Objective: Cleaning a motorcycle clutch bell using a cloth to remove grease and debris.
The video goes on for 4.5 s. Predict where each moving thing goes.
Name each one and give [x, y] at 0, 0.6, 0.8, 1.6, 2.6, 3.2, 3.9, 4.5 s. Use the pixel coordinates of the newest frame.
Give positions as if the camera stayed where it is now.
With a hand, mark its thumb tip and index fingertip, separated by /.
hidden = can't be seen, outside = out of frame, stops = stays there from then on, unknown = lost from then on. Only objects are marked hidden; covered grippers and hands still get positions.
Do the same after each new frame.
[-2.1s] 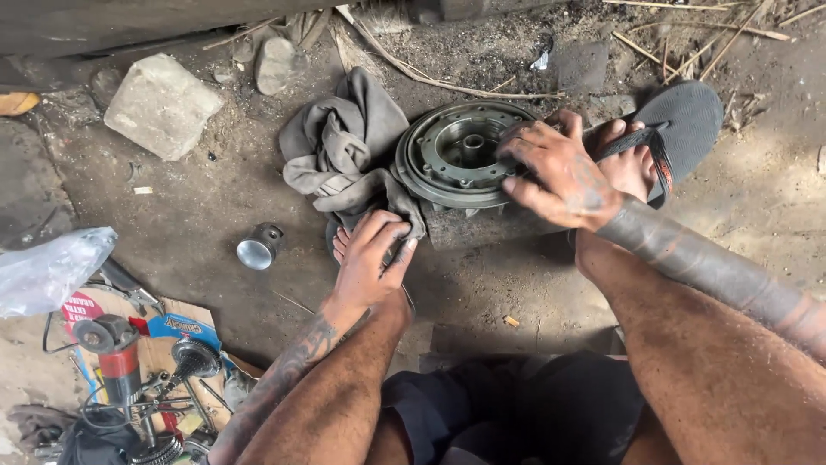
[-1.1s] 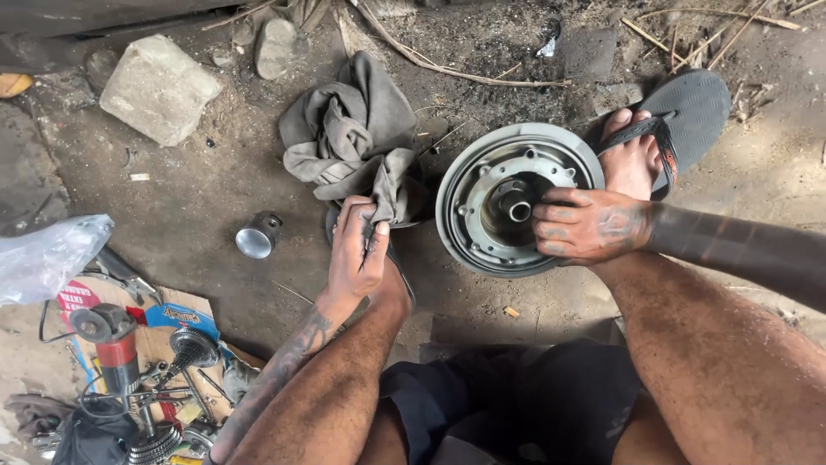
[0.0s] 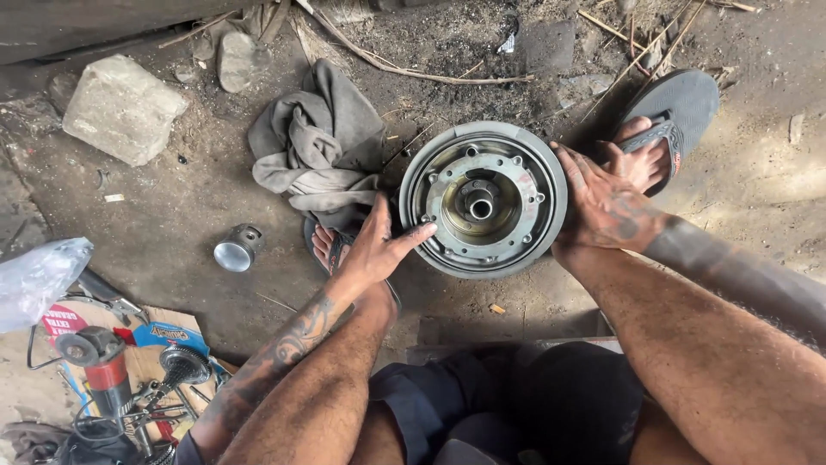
round metal clutch bell: [483, 200] [473, 197] [465, 192] [460, 190] [465, 194] [470, 190] [464, 180] [469, 176]
left hand: [431, 232]/[385, 204] [428, 233]/[383, 209] [415, 225]/[366, 204] [414, 208]/[376, 190] [406, 214]/[373, 188] [410, 215]/[367, 185] [391, 237]/[377, 230] [406, 262]/[410, 212]
right hand: [565, 246]/[556, 146] [565, 226]/[546, 134] [532, 220]/[539, 129] [620, 200]/[592, 97] [400, 56]/outside [631, 110]/[571, 84] [495, 193]/[521, 96] [507, 179]/[519, 91]

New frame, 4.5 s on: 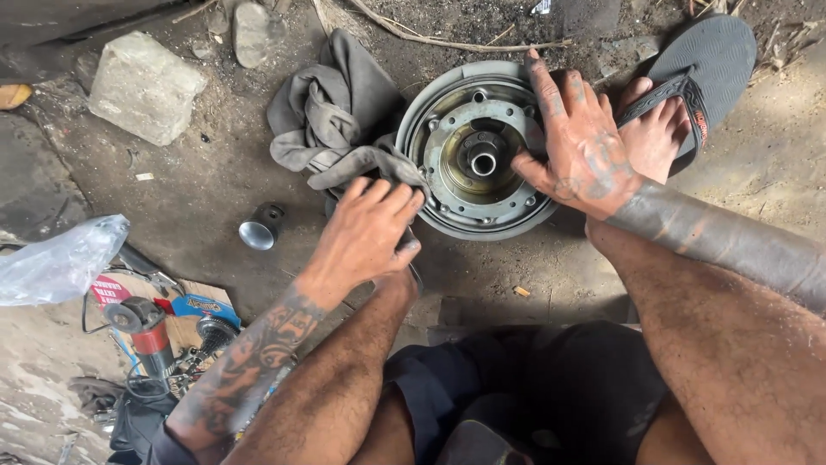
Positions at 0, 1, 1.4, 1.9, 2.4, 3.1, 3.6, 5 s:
left hand: [417, 243]/[421, 190] [407, 219]/[419, 178] [410, 249]/[430, 207] [409, 228]/[418, 182] [419, 260]/[434, 220] [412, 233]/[421, 201] [426, 208]/[428, 162] [429, 187]/[434, 138]
right hand: [524, 155]/[538, 58] [518, 153]/[537, 52] [509, 158]/[529, 61] [514, 159]/[528, 53] [513, 164]/[521, 60] stops

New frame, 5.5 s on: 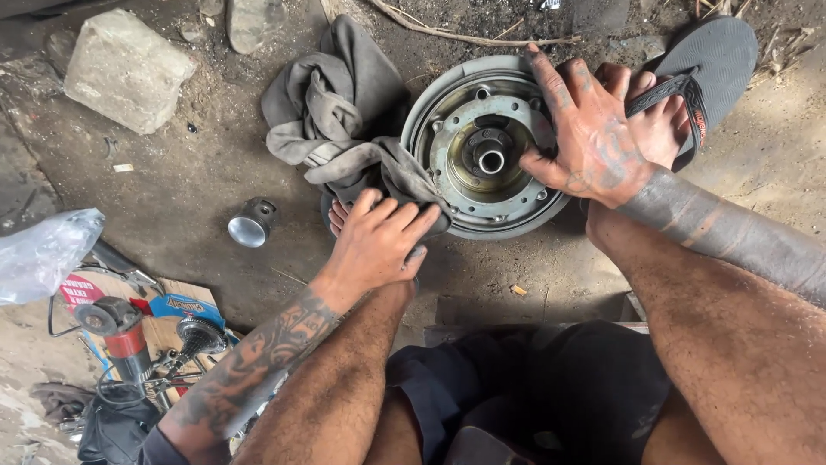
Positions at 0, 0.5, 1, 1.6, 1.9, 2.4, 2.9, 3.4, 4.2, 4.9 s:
round metal clutch bell: [490, 149] [489, 149] [487, 149] [501, 147] [495, 143] [493, 144] [494, 143] [496, 148] [510, 151] [510, 151]
grey cloth rag: [338, 119] [342, 116] [339, 116] [356, 106] [346, 118] [348, 116] [347, 115] [340, 114] [335, 131] [349, 143]
left hand: [419, 244]/[436, 204] [434, 230]/[446, 209] [432, 228]/[443, 203] [404, 201]/[412, 200] [407, 261]/[415, 245] [435, 235]/[446, 206] [443, 238]/[453, 220] [423, 222]/[437, 206] [412, 258]/[417, 236] [427, 301]/[435, 292]
right hand: [527, 162]/[535, 53] [522, 161]/[529, 53] [514, 157]/[534, 50] [524, 154]/[554, 47] [517, 155]/[543, 46] [522, 153]/[543, 45] [520, 154]/[544, 43] [536, 166]/[543, 49] [650, 115]/[680, 47] [466, 305]/[464, 302]

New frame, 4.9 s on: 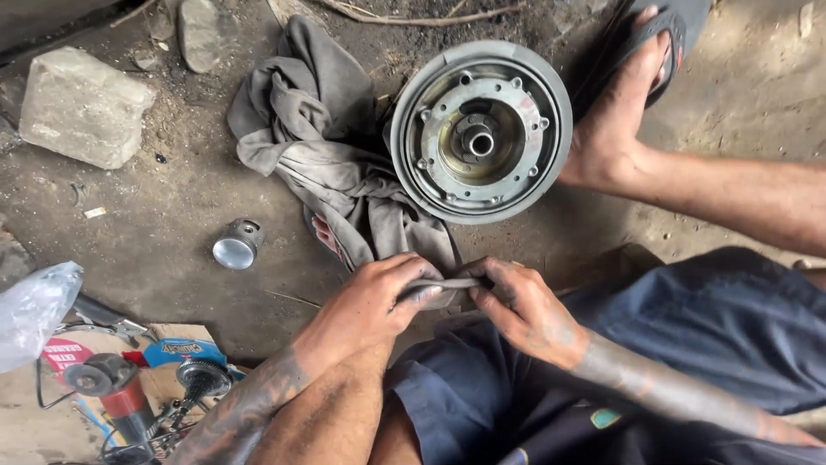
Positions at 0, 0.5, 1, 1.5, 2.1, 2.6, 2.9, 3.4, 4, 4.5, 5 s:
grey cloth rag: [325, 152] [338, 142] [329, 126] [328, 125] [332, 121] [331, 117] [325, 118] [326, 119] [315, 128] [310, 129] [317, 129]
left hand: [431, 297]/[437, 287] [423, 251]/[428, 239] [414, 221]/[434, 213] [404, 212]/[418, 196] [424, 220]/[430, 212] [428, 234]/[434, 197] [432, 199]/[431, 189] [436, 189]/[435, 188] [426, 213]/[436, 204] [400, 240]/[409, 233] [430, 233]/[429, 198]
right hand: [469, 295]/[466, 293] [478, 256]/[476, 244] [492, 235]/[460, 216] [490, 241]/[457, 218] [495, 244]/[459, 212] [461, 256]/[460, 209] [455, 265]/[456, 209] [465, 250]/[459, 207] [470, 245]/[456, 213] [454, 263]/[451, 217] [477, 251]/[464, 212]

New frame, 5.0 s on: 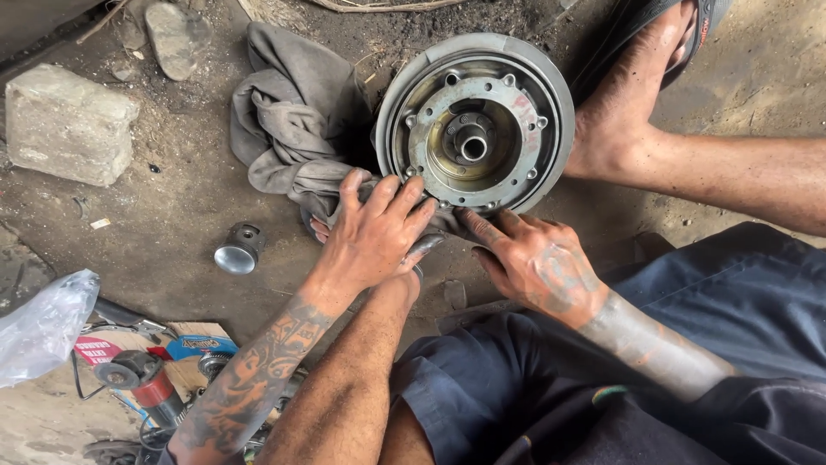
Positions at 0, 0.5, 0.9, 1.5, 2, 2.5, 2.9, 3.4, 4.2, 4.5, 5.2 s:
grey cloth rag: [302, 132] [300, 134] [306, 133] [307, 128] [319, 146] [324, 141] [323, 144] [351, 192] [320, 164] [314, 164] [320, 167]
left hand: [431, 232]/[428, 197] [415, 215]/[419, 195] [416, 219]/[420, 196] [417, 204]/[420, 192] [381, 251]/[396, 245] [430, 264]/[457, 229] [467, 278]/[481, 258] [461, 322]/[478, 296] [434, 253]/[454, 230] [442, 253]/[453, 240] [429, 265]/[434, 266]
right hand: [482, 251]/[466, 209] [480, 256]/[465, 212] [481, 260]/[467, 214] [486, 256]/[472, 212] [461, 286]/[445, 266] [475, 280]/[461, 266] [514, 296]/[504, 276] [576, 320]/[553, 297] [528, 241]/[514, 230] [538, 244]/[506, 220] [546, 260]/[530, 258]

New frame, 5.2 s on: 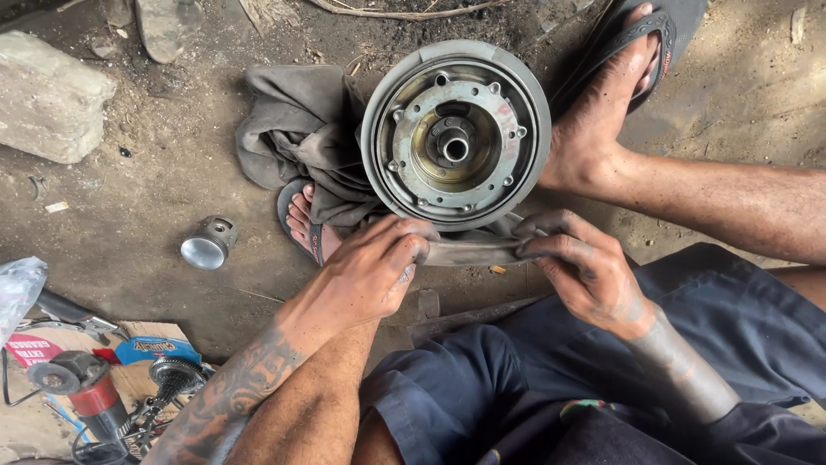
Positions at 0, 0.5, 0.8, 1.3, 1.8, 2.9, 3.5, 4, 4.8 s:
grey cloth rag: [316, 150] [319, 149] [320, 146] [316, 144] [314, 141] [313, 134] stops
left hand: [419, 256]/[424, 257] [440, 269]/[451, 244] [458, 263]/[460, 250] [445, 245]/[454, 232] [436, 234]/[460, 219] [453, 219]/[451, 212] [448, 216]/[447, 208] [447, 222]/[442, 214] [441, 226]/[445, 216]
right hand: [532, 257]/[517, 254] [512, 279]/[516, 263] [478, 262]/[484, 242] [502, 245]/[496, 236] [508, 220]/[484, 207] [497, 205]/[489, 199] [518, 212]/[496, 203] [523, 206]/[498, 197] [506, 209]/[496, 194]

